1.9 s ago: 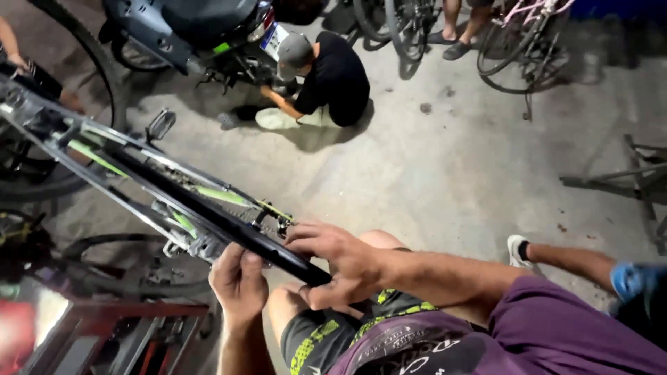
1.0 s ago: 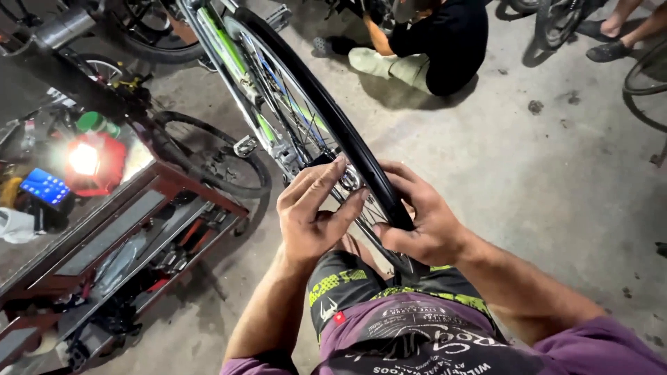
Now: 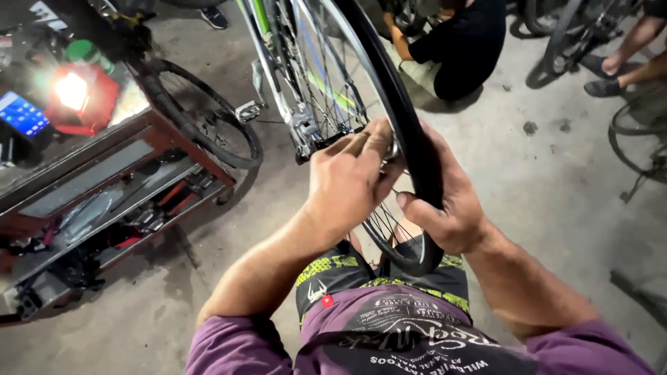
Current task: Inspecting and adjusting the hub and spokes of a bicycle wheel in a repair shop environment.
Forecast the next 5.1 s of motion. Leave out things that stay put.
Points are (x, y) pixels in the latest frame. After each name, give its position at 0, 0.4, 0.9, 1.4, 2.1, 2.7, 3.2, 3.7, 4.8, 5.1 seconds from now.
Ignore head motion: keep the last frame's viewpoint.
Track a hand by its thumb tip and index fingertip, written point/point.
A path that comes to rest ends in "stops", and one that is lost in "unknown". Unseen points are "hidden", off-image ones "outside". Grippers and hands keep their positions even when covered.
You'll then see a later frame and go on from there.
bicycle wheel with black rim and blue spokes: (354, 125) (364, 116) (362, 122) (354, 120) (336, 125) (355, 111) (343, 114) (342, 112) (358, 115) (365, 114)
round silver spoke wrench: (389, 149) (388, 148) (381, 156) (373, 154) (365, 109) (375, 116) (383, 121) (358, 131) (379, 141) (381, 145)
left hand: (403, 154)/(390, 118) (407, 168)/(402, 135) (393, 139)/(391, 153) (385, 177)/(373, 162) (373, 122)/(367, 102) (368, 105)/(368, 95) (382, 101)/(387, 134) (377, 141)/(358, 136) (381, 153)/(381, 133) (385, 139)/(396, 140)
right hand: (400, 196)/(409, 116) (399, 208)/(413, 117) (397, 205)/(407, 153) (398, 191)/(409, 118) (398, 172)/(402, 91) (397, 177)/(413, 105) (402, 188)/(418, 114) (401, 214)/(392, 133) (399, 211)/(404, 134) (397, 212)/(409, 150)

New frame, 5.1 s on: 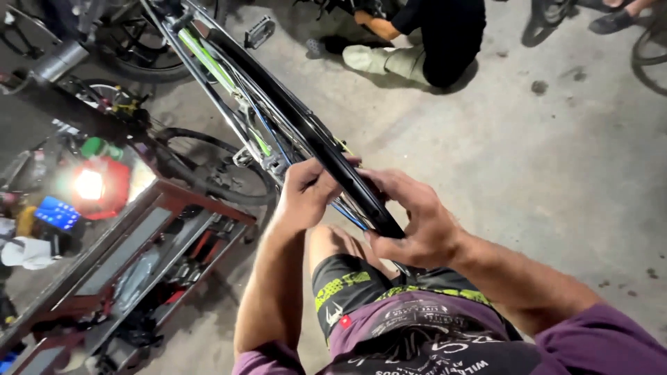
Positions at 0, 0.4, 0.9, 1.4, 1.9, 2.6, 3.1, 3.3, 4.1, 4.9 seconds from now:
bicycle wheel with black rim and blue spokes: (307, 151) (312, 155) (302, 156) (288, 169) (292, 160) (296, 159) (303, 156) (308, 156) (292, 176) (298, 160)
round silver spoke wrench: (334, 174) (337, 178) (341, 183) (288, 157) (306, 162) (321, 171) (325, 177) (333, 183) (311, 178) (327, 182)
left hand: (339, 166)/(354, 162) (358, 185)/(359, 196) (352, 202)/(338, 193) (306, 162)/(285, 151) (318, 169)/(306, 156) (326, 167)/(316, 156) (327, 179)/(326, 165) (334, 178)/(327, 169) (329, 189)/(302, 175) (340, 191)/(333, 175)
right hand: (364, 234)/(358, 174) (366, 247)/(353, 180) (355, 208)/(350, 133) (354, 211)/(332, 145) (348, 211)/(333, 141) (349, 210)/(340, 147) (350, 220)/(343, 171) (356, 228)/(350, 198) (344, 203)/(340, 166) (344, 219)/(342, 160)

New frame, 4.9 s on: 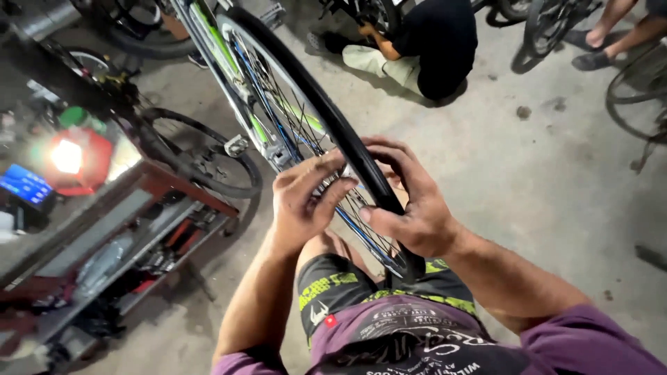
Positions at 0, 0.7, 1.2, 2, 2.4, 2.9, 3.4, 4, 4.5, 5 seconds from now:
bicycle wheel with black rim and blue spokes: (318, 146) (326, 142) (320, 160) (307, 163) (295, 166) (311, 152) (328, 142) (335, 152) (321, 160) (322, 161)
round silver spoke wrench: (342, 173) hidden hidden (320, 166) (328, 162) (345, 164) (340, 171) (336, 178) (338, 156) (344, 178)
left hand: (354, 183)/(349, 166) (332, 186)/(325, 170) (360, 195)/(348, 201) (339, 177)/(307, 148) (343, 172)/(320, 162) (349, 176)/(352, 163) (359, 172)/(358, 177) (339, 184)/(347, 152) (327, 168)/(342, 141) (349, 189)/(335, 167)
right hand: (359, 212)/(362, 151) (359, 221)/(365, 160) (362, 228)/(366, 157) (357, 211)/(347, 157) (350, 212)/(341, 155) (369, 224)/(359, 147) (375, 243)/(376, 179) (359, 168)/(370, 164) (364, 146)/(368, 148) (388, 178)/(383, 172)

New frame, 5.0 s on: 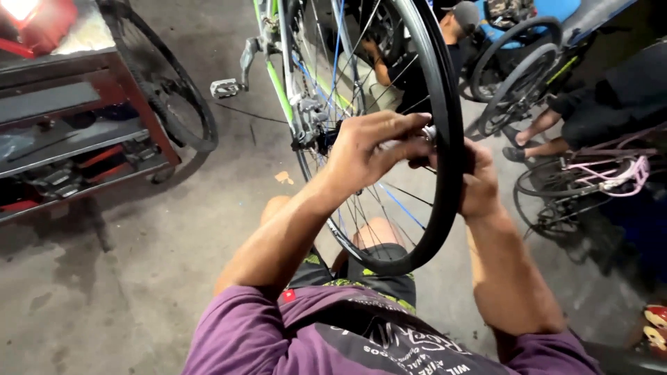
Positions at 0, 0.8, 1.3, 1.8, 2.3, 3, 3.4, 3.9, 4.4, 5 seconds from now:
bicycle wheel with black rim and blue spokes: (370, 120) (373, 126) (372, 125) (366, 124) (385, 96) (395, 88) (387, 110) (372, 113) (366, 115) (377, 104)
round silver spoke wrench: (428, 133) (424, 171) (403, 137) (419, 127) (413, 132) (421, 135) (423, 143) (415, 169) (409, 108) (410, 118)
left hand: (428, 146)/(427, 119) (435, 179)/(427, 154) (400, 136)/(400, 120) (422, 122)/(426, 109) (417, 145)/(415, 124) (420, 141)/(423, 117) (412, 131)/(428, 125) (428, 186)/(431, 152) (419, 129)/(413, 87) (415, 129)/(424, 111)
right hand: (428, 158)/(428, 151) (431, 150)/(422, 135) (416, 176)/(426, 127) (423, 165)/(424, 131) (421, 169)/(439, 117) (422, 171)/(449, 120) (421, 180)/(458, 136) (421, 149)/(430, 87) (418, 168)/(426, 124) (406, 180)/(435, 103)

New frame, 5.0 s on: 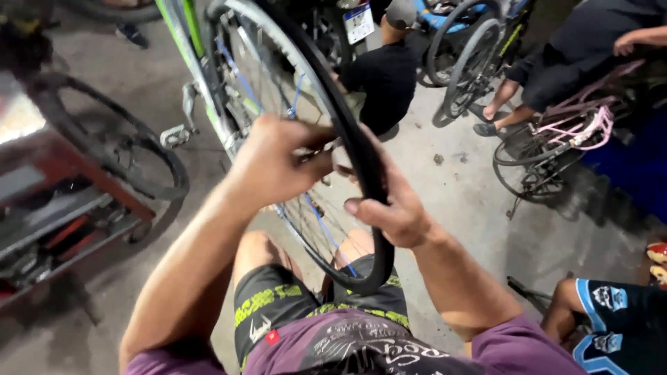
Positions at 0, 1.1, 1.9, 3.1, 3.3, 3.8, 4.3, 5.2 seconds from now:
bicycle wheel with black rim and blue spokes: (297, 141) (308, 137) (308, 143) (301, 150) (295, 150) (297, 159) (297, 158) (367, 178)
round silver spoke wrench: (331, 148) (318, 154) (336, 191) (331, 158) (333, 156) (339, 154) (335, 157) hidden
left hand: (339, 157)/(343, 138) (325, 151)/(316, 140) (354, 205)/(349, 175) (350, 177)/(330, 147) (348, 173)/(332, 146) (343, 175)/(333, 152) (337, 161)/(331, 132) (336, 198)/(332, 156)
right hand: (343, 208)/(355, 126) (349, 202)/(342, 122) (342, 193)/(348, 133) (346, 217)/(338, 175) (349, 214)/(346, 158) (353, 214)/(351, 153) (358, 215)/(360, 162) (383, 189)/(362, 178)

